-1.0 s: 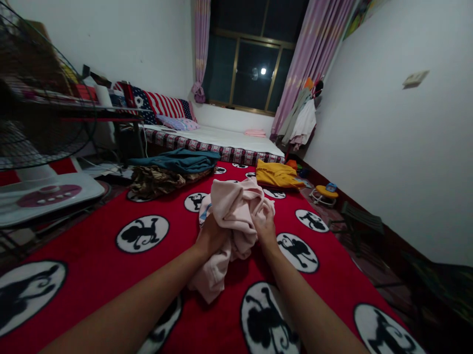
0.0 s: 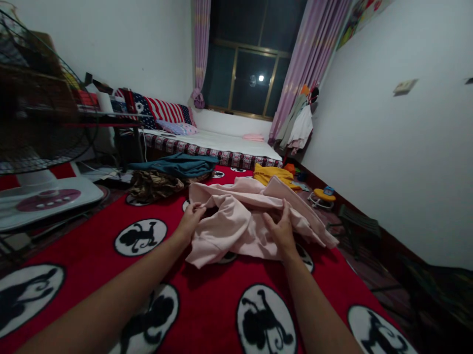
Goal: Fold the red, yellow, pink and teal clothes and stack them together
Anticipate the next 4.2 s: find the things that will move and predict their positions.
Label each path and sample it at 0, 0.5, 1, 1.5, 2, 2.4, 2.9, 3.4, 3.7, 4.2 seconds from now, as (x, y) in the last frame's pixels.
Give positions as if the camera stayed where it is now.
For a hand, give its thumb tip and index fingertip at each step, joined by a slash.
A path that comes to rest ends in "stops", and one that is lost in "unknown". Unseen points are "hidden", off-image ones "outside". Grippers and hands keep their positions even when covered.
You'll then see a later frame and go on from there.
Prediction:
pink sweatshirt: (251, 221) (248, 222) (227, 243) (233, 249) (223, 236) (227, 242) (226, 246) (224, 253) stops
left hand: (208, 205)/(206, 203) (214, 223)/(217, 222) (167, 229)/(167, 223) (233, 234)/(244, 204) (151, 178)/(136, 161) (195, 241)/(203, 220) (144, 233)/(139, 239) (207, 212)/(209, 198) (211, 210)/(199, 192) (182, 206)/(189, 198)

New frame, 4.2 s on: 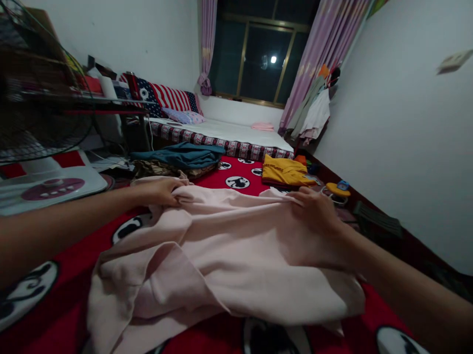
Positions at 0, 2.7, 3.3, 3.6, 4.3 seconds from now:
pink sweatshirt: (229, 256) (255, 249) (246, 244) (246, 238) (243, 233)
left hand: (183, 200)/(191, 191) (236, 219)/(235, 205) (237, 218)/(235, 205) (237, 215)/(233, 205) (218, 168)/(217, 167)
right hand: (289, 202)/(285, 197) (338, 224)/(333, 217) (268, 206)/(269, 192) (259, 208)/(263, 199) (260, 208)/(264, 199)

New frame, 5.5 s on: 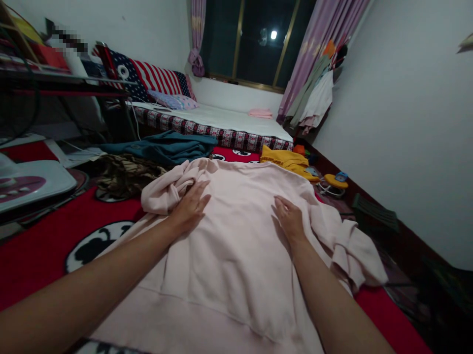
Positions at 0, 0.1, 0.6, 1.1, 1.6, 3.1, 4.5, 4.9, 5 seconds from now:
pink sweatshirt: (240, 246) (241, 246) (234, 251) (235, 257) (265, 242) (264, 245) (255, 223) (252, 218) (256, 221)
left hand: (209, 196)/(210, 182) (201, 199)/(200, 183) (202, 204)/(206, 199) (169, 195)/(166, 176) (245, 151)/(252, 133) (249, 226)/(252, 219) (241, 214)/(238, 200) stops
right hand: (279, 200)/(276, 197) (290, 201)/(290, 198) (242, 219)/(242, 206) (229, 229)/(226, 220) (221, 240)/(213, 237) (275, 190)/(285, 184) (233, 162)/(236, 164) unknown

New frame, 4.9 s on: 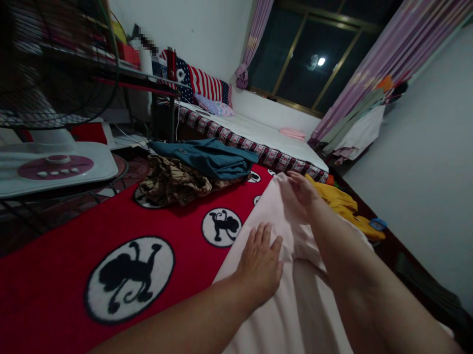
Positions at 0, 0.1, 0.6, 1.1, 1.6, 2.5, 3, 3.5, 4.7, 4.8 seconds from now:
pink sweatshirt: (297, 275) (296, 275) (295, 276) (291, 300) outside outside (296, 329) (289, 287) (282, 268) (282, 268)
left hand: (285, 263)/(282, 238) (284, 263)/(281, 238) (289, 254)/(279, 231) (259, 230)/(263, 215) (262, 238)/(270, 225) outside (275, 269)/(276, 247) (255, 238)/(262, 231) (257, 246)/(264, 243) (258, 247)/(265, 243)

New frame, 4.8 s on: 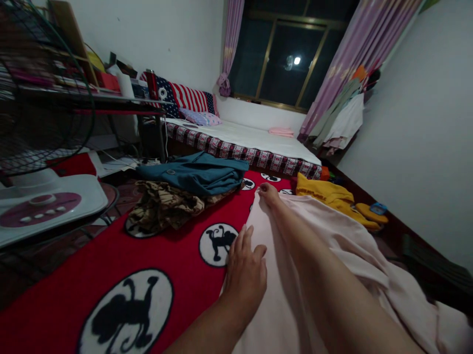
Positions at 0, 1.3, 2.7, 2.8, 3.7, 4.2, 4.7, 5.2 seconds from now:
pink sweatshirt: (288, 275) (313, 319) outside outside (305, 312) (304, 321) outside outside
left hand: (260, 258)/(266, 252) (273, 266)/(268, 245) (258, 243)/(261, 235) (239, 229)/(243, 225) (262, 217)/(262, 204) (282, 196)/(278, 181) (276, 300)/(284, 275) (264, 328)/(260, 287)
right hand: (260, 190)/(258, 185) (391, 260)/(386, 253) (446, 218)/(385, 211) (396, 338)/(339, 268) (313, 278)/(308, 264) (319, 264)/(322, 242) (308, 290)/(291, 260) (312, 348)/(279, 278)

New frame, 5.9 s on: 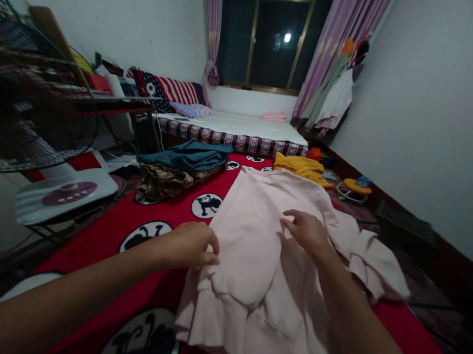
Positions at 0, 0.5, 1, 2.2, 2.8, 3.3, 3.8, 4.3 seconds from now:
pink sweatshirt: (273, 256) (272, 238) (278, 238) (273, 265) (280, 259) (275, 261) (269, 262) (268, 264)
left hand: (217, 260)/(220, 257) (254, 190)/(259, 183) (257, 181)/(255, 177) (259, 233)/(260, 215) (255, 232)/(256, 216) (254, 232)/(259, 231) (253, 231)/(258, 229) (257, 212)/(257, 195)
right hand: (281, 221)/(281, 217) (252, 230)/(253, 213) (253, 229)/(253, 213) (265, 226)/(270, 212) (376, 251)/(397, 236) (353, 175)/(355, 177) (311, 279)/(310, 253) (342, 342)/(324, 304)

